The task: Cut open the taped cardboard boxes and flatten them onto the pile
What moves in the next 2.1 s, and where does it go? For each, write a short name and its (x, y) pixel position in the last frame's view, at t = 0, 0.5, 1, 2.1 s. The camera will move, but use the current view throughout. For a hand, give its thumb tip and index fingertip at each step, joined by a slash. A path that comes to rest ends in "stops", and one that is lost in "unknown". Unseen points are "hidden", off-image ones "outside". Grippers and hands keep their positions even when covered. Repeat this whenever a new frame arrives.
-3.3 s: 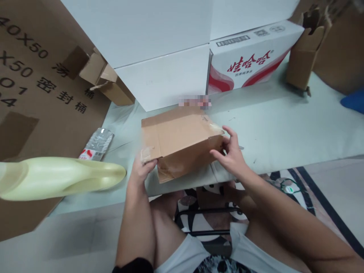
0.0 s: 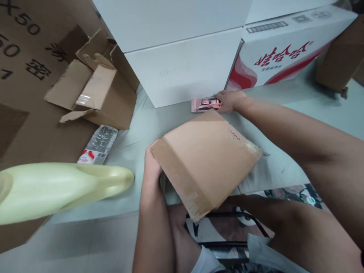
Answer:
brown cardboard box: (205, 162) (205, 161) (220, 159) (229, 157)
smartphone: (206, 104) (209, 102) (216, 103) hidden
left hand: (168, 149)/(165, 152) (170, 152)/(171, 149) (179, 138)/(175, 140) (178, 136)/(182, 144)
right hand: (209, 113)/(213, 99) (216, 109)/(217, 94) (280, 198)/(259, 175) (296, 157)/(279, 157)

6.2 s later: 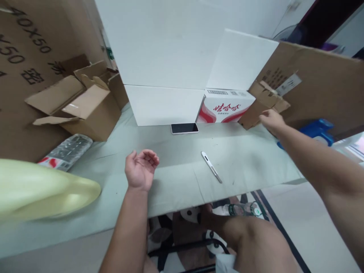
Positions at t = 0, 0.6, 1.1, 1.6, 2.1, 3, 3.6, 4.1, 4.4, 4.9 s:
small taped cardboard box: (88, 112) (54, 122) (97, 129) (189, 163) (210, 155) (200, 150) (200, 160) (198, 163) (189, 163) (187, 165)
white utility knife: (211, 166) (211, 166) (211, 166) (211, 166) (211, 166) (211, 161) (211, 158) (248, 153) (233, 182) (232, 182)
left hand: (136, 148)/(150, 155) (88, 159)/(112, 175) (49, 177)/(82, 192) (130, 149)/(139, 143) (166, 150)/(155, 137) (171, 164)/(173, 171) (184, 166)/(186, 156) stops
right hand: (260, 115)/(258, 116) (106, 134)/(85, 120) (137, 126)/(141, 127) (205, 180)/(202, 159) (210, 180)/(206, 163) (202, 165)/(195, 157) (209, 158)/(207, 155) (236, 155)/(241, 157) (211, 175)/(221, 180) unknown

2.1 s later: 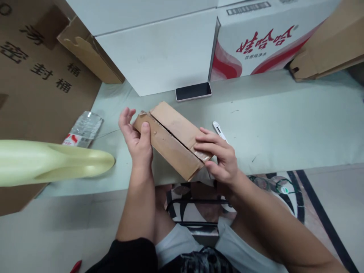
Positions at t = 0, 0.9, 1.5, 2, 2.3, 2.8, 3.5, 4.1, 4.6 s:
small taped cardboard box: (172, 140) (172, 127) (160, 147) (153, 152) (144, 151) (144, 152) (147, 154) (150, 155) (152, 157)
white utility knife: (220, 132) (220, 131) (221, 130) (277, 123) (239, 167) (237, 167) (236, 166) (241, 167) (276, 141)
left hand: (148, 125)/(136, 110) (165, 140)/(172, 146) (171, 145)/(178, 131) (171, 147)/(179, 132) stops
right hand: (202, 164)/(197, 142) (193, 145)/(186, 133) (213, 132)/(212, 128) (247, 130)/(257, 133) (197, 162)/(213, 169) unknown

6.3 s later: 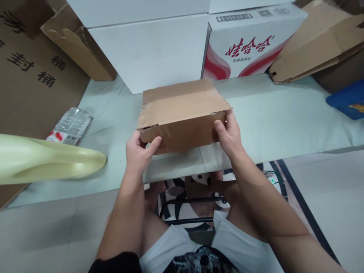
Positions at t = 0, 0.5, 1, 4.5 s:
small taped cardboard box: (183, 118) (179, 131) (176, 138) (311, 37)
left hand: (161, 137)/(152, 131) (148, 134)/(146, 135) (133, 129)/(140, 133) (139, 104)/(159, 116)
right hand: (212, 120)/(212, 111) (228, 117)/(213, 112) (219, 118)/(213, 121) (284, 70)/(306, 46)

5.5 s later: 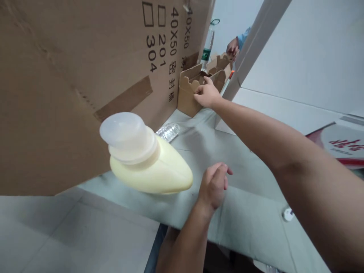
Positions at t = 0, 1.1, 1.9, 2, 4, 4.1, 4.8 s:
taped cardboard box: (198, 89) (193, 94) (277, 181) (331, 238) (324, 190) (335, 193) (311, 202)
left hand: (225, 162)/(231, 175) (232, 166)/(238, 177) (235, 182)/(229, 168) (243, 178)/(231, 155) (277, 181)/(261, 195) (281, 187)/(265, 201) (300, 201)/(288, 181)
right hand: (193, 96)/(193, 95) (187, 107)/(184, 101) (334, 206)/(317, 203) outside outside/(341, 200) outside/(346, 201) (335, 220)/(300, 191)

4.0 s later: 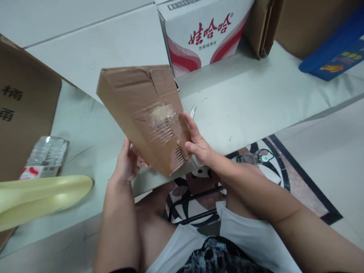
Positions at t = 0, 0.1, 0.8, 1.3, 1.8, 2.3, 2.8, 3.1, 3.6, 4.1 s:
taped cardboard box: (151, 118) (156, 115) (150, 134) (152, 136) (168, 136) (180, 142) stops
white utility knife: (193, 113) (193, 113) (193, 113) (195, 122) (242, 129) (202, 163) (192, 165) (190, 164) (195, 171) (201, 177)
left hand: (128, 135)/(145, 148) (137, 136)/(150, 150) (132, 143)/(136, 127) (135, 145)/(140, 130) (154, 144)/(158, 130) (174, 156)/(179, 137) stops
right hand: (184, 145)/(175, 112) (191, 141)/(180, 110) (179, 131)/(170, 121) (197, 130)/(197, 124) (226, 135)/(234, 121) (194, 147)/(190, 134) (188, 148)/(183, 136) (184, 149)/(182, 135) (194, 154)/(188, 143) (197, 157)/(193, 153)

